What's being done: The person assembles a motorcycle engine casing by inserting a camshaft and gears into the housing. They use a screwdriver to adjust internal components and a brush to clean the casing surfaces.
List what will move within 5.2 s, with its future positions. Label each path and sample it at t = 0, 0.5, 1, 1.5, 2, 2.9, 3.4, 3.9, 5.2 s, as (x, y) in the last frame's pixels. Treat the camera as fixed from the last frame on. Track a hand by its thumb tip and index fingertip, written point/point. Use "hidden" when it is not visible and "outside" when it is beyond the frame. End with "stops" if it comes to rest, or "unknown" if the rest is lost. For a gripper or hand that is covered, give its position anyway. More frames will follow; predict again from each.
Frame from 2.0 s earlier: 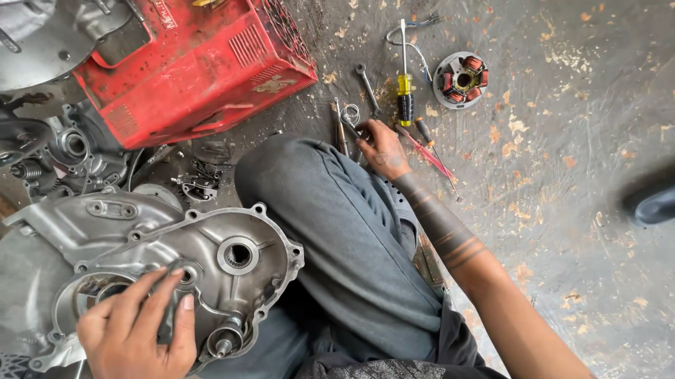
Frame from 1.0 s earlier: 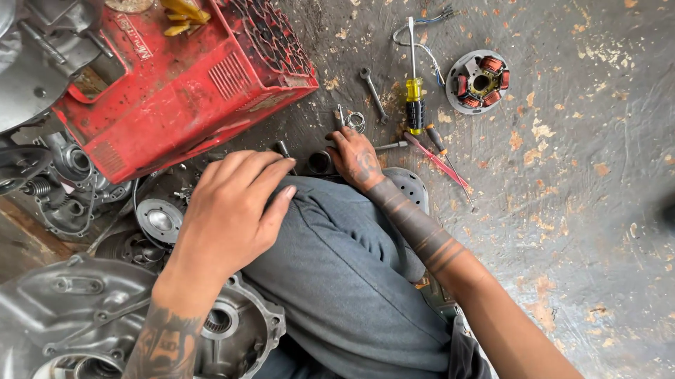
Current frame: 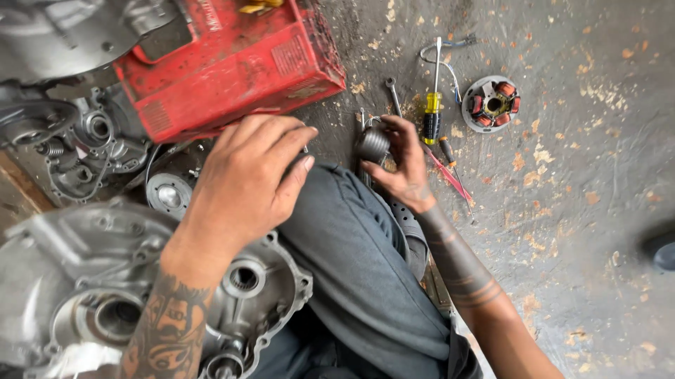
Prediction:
silver engine crankcase half: (132, 286) (132, 286) (132, 286) (132, 286) (141, 295) (157, 283) (160, 280) stops
steel coil spring: (373, 146) outside outside outside outside outside outside outside outside
toothed sector gear with shaft: hidden hidden (181, 364) (168, 361) (175, 347) (203, 321) (212, 317) (218, 310) (218, 310)
left hand: (306, 160)/(312, 130) (188, 299)/(183, 263) (159, 378)/(171, 357) (168, 378)/(146, 358) (174, 374)/(140, 354) (219, 360)/(168, 338) (222, 362)/(179, 335) (256, 374)/(217, 334) (227, 363)/(213, 338)
right hand: (366, 168)/(383, 118) (373, 290)/(383, 222) (305, 350)/(252, 297) (256, 353)/(180, 365) (258, 350)/(179, 367) (274, 333)/(200, 339) (274, 353)/(231, 326) (277, 355)/(244, 310) (277, 337)/(270, 311)

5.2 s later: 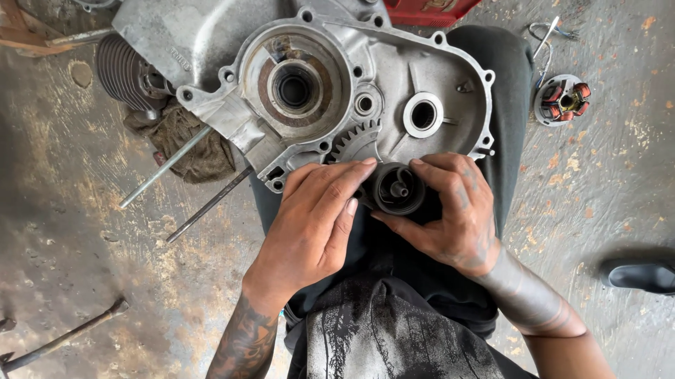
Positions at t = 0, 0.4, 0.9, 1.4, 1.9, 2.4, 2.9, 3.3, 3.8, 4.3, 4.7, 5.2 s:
silver engine crankcase half: (311, 86) (305, 86) (308, 85) (312, 88) (317, 88) (323, 90) (331, 87) (334, 78) (327, 70) (321, 72) (331, 92) (322, 93)
toothed sector gear with shaft: (358, 144) (358, 144) (358, 144) (358, 144) (358, 144) (358, 144) (377, 150) (398, 147) (410, 143) (404, 143) (406, 140) (397, 142)
left hand: (355, 203)/(372, 162) (352, 207)/(374, 164) (352, 206)/(373, 164) (333, 204)/(339, 169) (372, 220)/(380, 168) (350, 203)/(334, 176) (341, 190)/(346, 154) (346, 143)/(354, 131) (372, 112)/(380, 106) (377, 138)/(377, 111) (352, 217)/(376, 156) (386, 209)/(380, 158)
right hand: (378, 211)/(418, 166) (390, 216)/(406, 162) (393, 216)/(412, 163) (390, 220)/(406, 168) (377, 231)/(417, 155) (378, 218)/(413, 159) (378, 216)/(411, 159) (378, 215)/(409, 159) (379, 215)/(412, 159) (354, 219)/(412, 157) (348, 210)/(418, 164) (370, 187)/(399, 164)

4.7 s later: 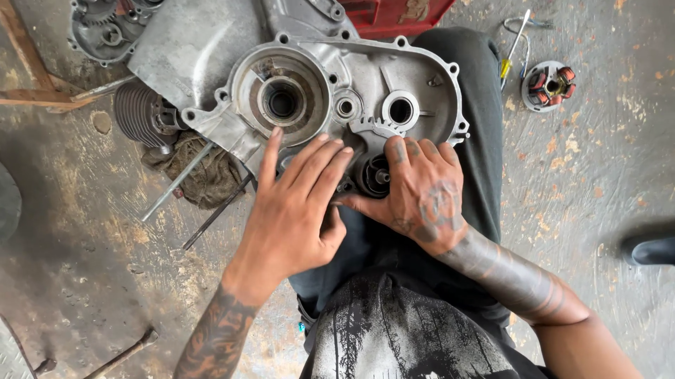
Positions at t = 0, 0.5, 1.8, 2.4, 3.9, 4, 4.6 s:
silver engine crankcase half: (297, 97) (295, 101) (313, 126) (296, 140) (313, 121) (310, 123) (301, 130)
steel coil spring: (378, 176) (374, 181) (387, 202) (359, 189) (396, 180) stops
toothed sector gear with shaft: (374, 132) (369, 135) (389, 129) (349, 138) (399, 142) stops
left hand: (336, 209)/(347, 148) (371, 200)/(355, 151) (342, 184)/(341, 193) (337, 193)/(336, 189) (392, 162)/(385, 154) (394, 160)/(383, 163) (393, 156)/(377, 166)
right hand: (332, 203)/(392, 153) (351, 180)/(373, 155) (377, 208)/(397, 167) (343, 203)/(363, 169) (377, 166)/(407, 164) stops

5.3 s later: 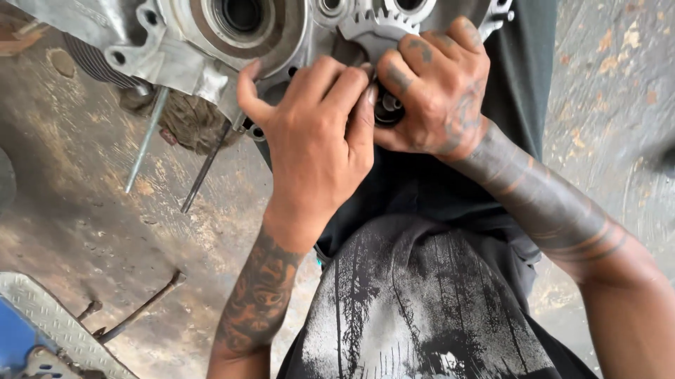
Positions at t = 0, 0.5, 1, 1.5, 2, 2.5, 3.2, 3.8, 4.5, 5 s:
silver engine crankcase half: (269, 26) (269, 67) (281, 80) (282, 98) (285, 50) (288, 15) (282, 17) (274, 12) (285, 11) (281, 16)
steel coil spring: (387, 105) (373, 132) (368, 145) (366, 127) (403, 122) (415, 119) (413, 124) (417, 123) (418, 115) (412, 118)
toothed sector gear with shaft: (377, 32) (357, 51) (346, 56) (342, 50) (396, 64) (409, 53) stops
left hand: (373, 84)/(371, 76) (353, 120)/(352, 120) (348, 137)/(336, 140) (336, 125)/(321, 125) (333, 136)/(325, 102) (382, 139)/(379, 92) (384, 162)/(397, 75) (406, 148)/(395, 83) (398, 140)/(393, 73) (400, 155)/(395, 75)
right hand: (361, 85)/(393, 76) (346, 123)/(372, 98) (335, 144)/(366, 106) (332, 141)/(373, 100) (463, 92)/(500, 2) (389, 142)/(413, 78) (379, 155)/(410, 70) (425, 161)/(439, 66) (388, 155)/(408, 68) (387, 156)/(413, 73)

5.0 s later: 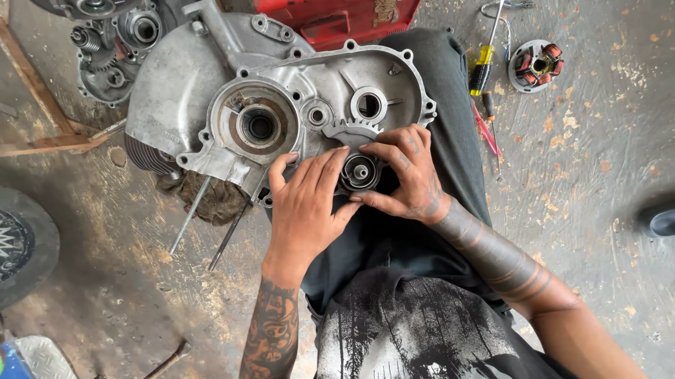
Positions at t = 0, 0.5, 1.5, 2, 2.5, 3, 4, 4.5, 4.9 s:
silver engine crankcase half: (274, 116) (272, 117) (280, 117) (284, 113) (285, 123) (275, 122) (274, 133) (237, 69) (280, 118)
steel coil spring: (360, 172) (357, 172) (362, 172) (362, 172) (364, 177) (368, 178) (360, 189) (344, 175) (346, 160)
toothed sector gear with shaft: (353, 133) (352, 134) (358, 133) (358, 136) (362, 138) (361, 146) (353, 159) (357, 134) hidden
left hand: (363, 200)/(347, 146) (371, 199)/(346, 146) (376, 190)/(351, 147) (324, 188)/(327, 154) (291, 164)/(256, 132) (300, 171)/(276, 141) (232, 191)/(227, 203) (200, 148)/(169, 197) (235, 171)/(193, 166)
right hand: (349, 199)/(360, 144) (367, 200)/(363, 147) (366, 195)/(369, 144) (351, 201)/(355, 147) (362, 203)/(368, 153) (417, 142)/(433, 111) (343, 88)/(367, 85) (406, 76)/(425, 22) (413, 100)/(424, 55)

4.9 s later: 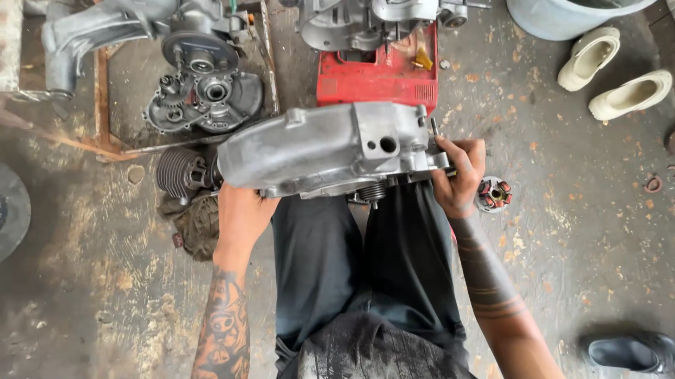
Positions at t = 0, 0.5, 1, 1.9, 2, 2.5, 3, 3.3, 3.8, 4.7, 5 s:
silver engine crankcase half: (332, 151) (326, 150) (333, 145) (325, 157) (324, 153) (321, 147) (325, 140) (315, 140) (323, 127) (320, 129) (317, 144)
left hand: (287, 180)/(257, 168) (298, 185)/(280, 161) (298, 180)/(286, 158) (295, 191)/(288, 173) (293, 191)/(285, 172) (283, 179)/(258, 152) (284, 171)/(268, 148) (276, 173)/(235, 144) (284, 155)/(273, 136) (282, 157)/(271, 137) (281, 166)/(269, 147)
right hand: (426, 162)/(437, 136) (423, 169)/(456, 136) (367, 216)/(389, 187) (392, 184)/(420, 175) (413, 178)/(434, 173) (394, 178)/(402, 178) (378, 188)/(396, 175) (375, 190)/(389, 176) (371, 192)/(394, 168) (378, 180)/(351, 204) (371, 181)/(352, 203)

